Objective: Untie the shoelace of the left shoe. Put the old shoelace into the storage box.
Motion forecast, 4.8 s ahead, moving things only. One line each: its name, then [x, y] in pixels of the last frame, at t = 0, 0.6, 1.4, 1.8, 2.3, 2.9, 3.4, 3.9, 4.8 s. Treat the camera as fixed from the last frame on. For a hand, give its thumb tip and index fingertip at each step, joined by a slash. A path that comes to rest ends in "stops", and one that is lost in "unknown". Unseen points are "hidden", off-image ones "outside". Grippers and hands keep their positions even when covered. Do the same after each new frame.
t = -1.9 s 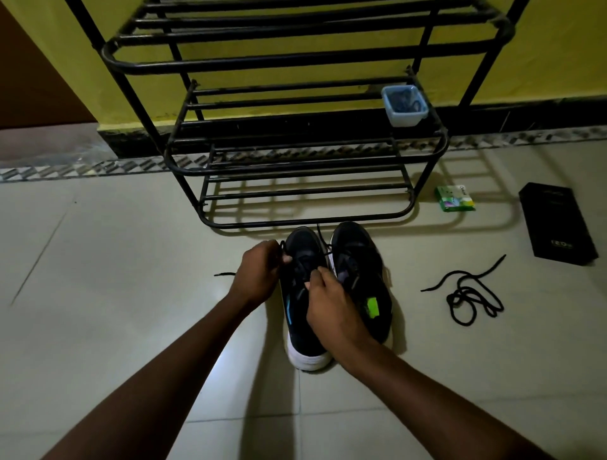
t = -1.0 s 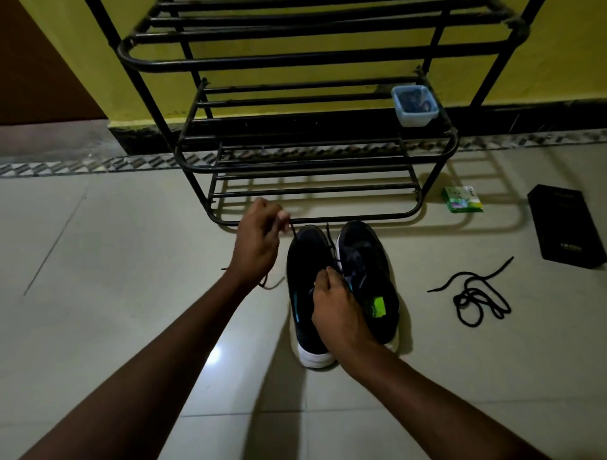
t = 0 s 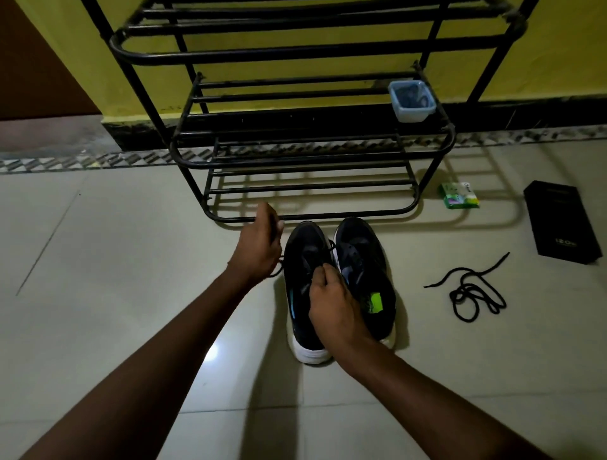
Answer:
black shoelace: [278, 264] [273, 257] [264, 274] [308, 243] [385, 246] [471, 281] [464, 280] stops
left hand: [280, 224]/[276, 224] [273, 221]/[272, 233] [253, 279]/[252, 277] [308, 245]/[310, 251] [380, 218]/[387, 216] [473, 268]/[467, 248] [457, 292]/[451, 269] [428, 197]/[425, 186] [391, 104]/[395, 104]
right hand: [321, 293]/[325, 266] [323, 294]/[327, 266] [319, 289]/[322, 260] [319, 257]/[316, 225] [392, 268]/[382, 264] [491, 290]/[484, 290] [489, 297]/[485, 290] [466, 206]/[465, 200] [425, 100]/[420, 100]

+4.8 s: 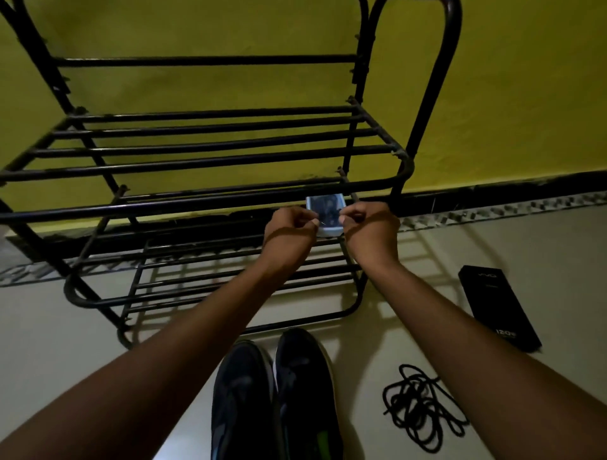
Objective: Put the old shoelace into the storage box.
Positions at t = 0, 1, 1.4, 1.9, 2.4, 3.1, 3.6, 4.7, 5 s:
bundle of black shoelaces: hidden hidden hidden hidden hidden outside outside [128, 410] [130, 407]
small white plastic box: [327, 219] [186, 391] [175, 435] [187, 441] [203, 454] outside outside outside outside
translucent blue lid: [326, 212] [185, 383] [179, 430] [195, 435] [206, 454] outside outside outside outside
left hand: [313, 220]/[317, 219] [167, 395]/[183, 360] [167, 413]/[197, 392] [179, 406]/[187, 406] [187, 413]/[199, 422] outside outside outside outside
right hand: [344, 215]/[340, 214] [194, 401]/[210, 383] [189, 418]/[192, 387] [194, 428]/[197, 385] [197, 432]/[191, 402] outside outside [142, 408]/[147, 377] [163, 433]/[146, 401]

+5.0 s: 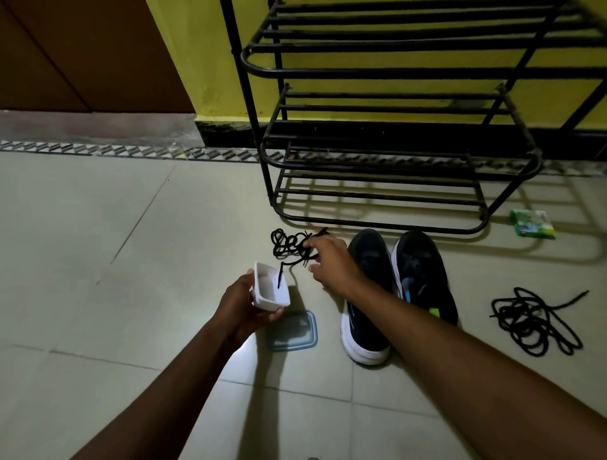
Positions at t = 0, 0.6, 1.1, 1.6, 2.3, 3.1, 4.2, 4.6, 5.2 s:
black shoelace: [525, 316] [525, 316] [525, 316] [525, 316] [525, 316] [525, 316] [525, 316] [528, 316] [562, 307]
black shoelace: [540, 325] [540, 325] [540, 325] [540, 325] [540, 325] [540, 325] [540, 325] [534, 325] [573, 318]
small white plastic box: [270, 288] [276, 290] [271, 292] [260, 290] [319, 280] [522, 354] [535, 413] stops
translucent blue lid: [291, 331] [291, 331] [291, 331] [283, 333] [385, 274] outside outside stops
left hand: [258, 272]/[270, 281] [268, 265]/[276, 273] [261, 269]/[271, 276] [251, 274]/[253, 271] [311, 265]/[312, 257] [475, 333]/[488, 325] [522, 340]/[525, 325] [522, 332]/[507, 312] [560, 321]/[571, 288]
right hand: [316, 268]/[305, 245] [305, 285]/[285, 254] [306, 269]/[295, 243] [295, 354]/[289, 299] [389, 257]/[385, 250] [570, 373]/[572, 375] [571, 365]/[580, 335] [546, 341]/[539, 313] [579, 323]/[581, 308]

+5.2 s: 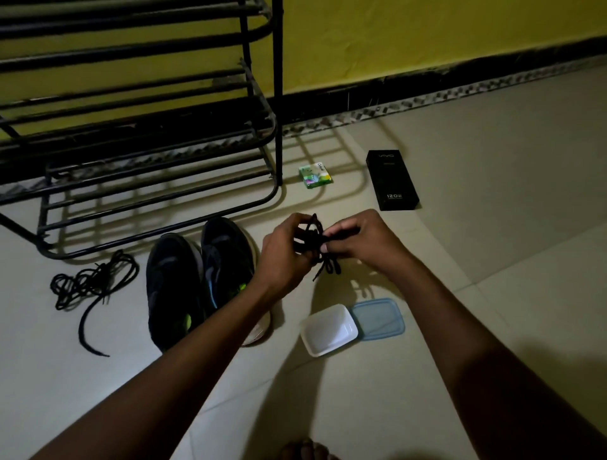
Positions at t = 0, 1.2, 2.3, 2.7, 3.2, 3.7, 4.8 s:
black shoelace: [317, 241] [337, 320] [336, 323] [333, 325] [324, 321] [333, 317] [332, 308]
black shoelace: [322, 247] [341, 325] [340, 328] [338, 330] hidden hidden hidden
small white plastic box: [329, 330] [329, 330] [336, 329] [331, 329] [326, 321] [332, 316] [330, 310]
left hand: [316, 253]/[315, 224] [330, 323]/[325, 324] [310, 336]/[319, 325] [309, 328]/[313, 319] [314, 319]/[320, 316] [335, 319]/[331, 320] [332, 305]/[329, 302]
right hand: [324, 250]/[323, 237] [353, 317]/[340, 314] [333, 298]/[344, 288] [343, 303]/[332, 293] [352, 340]/[334, 337] [349, 326]/[337, 316] [347, 319]/[347, 303]

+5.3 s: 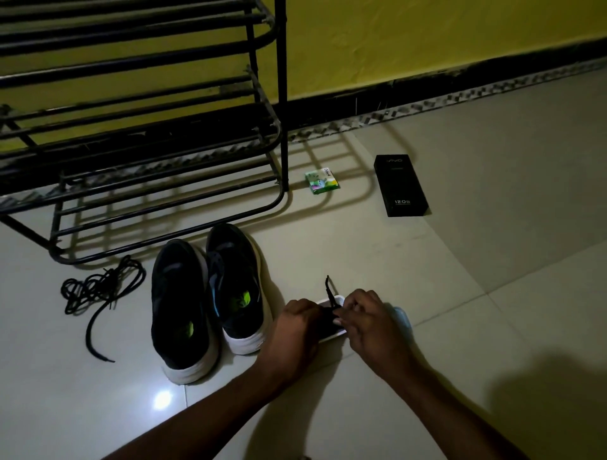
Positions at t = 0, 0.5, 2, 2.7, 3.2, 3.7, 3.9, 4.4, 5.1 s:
translucent blue lid: [396, 322] [396, 322] [396, 322] [396, 322] [373, 328] [383, 329] [379, 317] [344, 304] [335, 312]
left hand: [324, 324]/[330, 323] [313, 325]/[320, 317] [308, 325]/[310, 317] [311, 337]/[315, 325] [320, 327]/[322, 315] [320, 326]/[320, 322] [316, 316]/[319, 311] [310, 315]/[307, 310] [295, 319]/[301, 310]
right hand: [337, 316]/[334, 316] [335, 330]/[328, 317] [344, 325]/[330, 319] [347, 336]/[341, 328] [358, 300]/[348, 294] [364, 353]/[369, 309] [379, 319]/[373, 302] [341, 316]/[341, 300] [337, 338]/[334, 298]

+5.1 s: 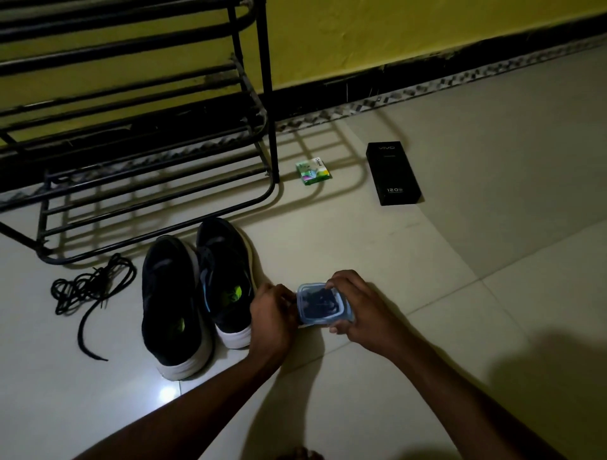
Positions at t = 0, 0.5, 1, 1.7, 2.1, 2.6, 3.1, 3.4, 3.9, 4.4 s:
small white plastic box: [317, 309] [316, 306] [317, 306] [318, 304] [323, 303] [320, 265] [233, 142] [210, 103] [211, 98] [205, 91]
translucent blue lid: [322, 304] [319, 300] [318, 301] [319, 302] [324, 301] [320, 261] [232, 136] [207, 97] [209, 90] [203, 83]
left hand: [288, 312]/[294, 302] [297, 291]/[294, 293] [305, 311]/[305, 288] [308, 308]/[311, 293] [306, 313]/[312, 294] [308, 270]/[292, 237] [231, 179]/[213, 137] [218, 145]/[191, 99] [219, 136]/[203, 90] [200, 125]/[180, 99]
right hand: [330, 329]/[326, 290] [327, 325]/[320, 279] [332, 320]/[319, 278] [335, 321]/[324, 282] [327, 319]/[330, 286] [340, 262]/[340, 261] [255, 149]/[260, 134] [231, 109]/[228, 94] [228, 100]/[223, 93] [233, 114]/[236, 98]

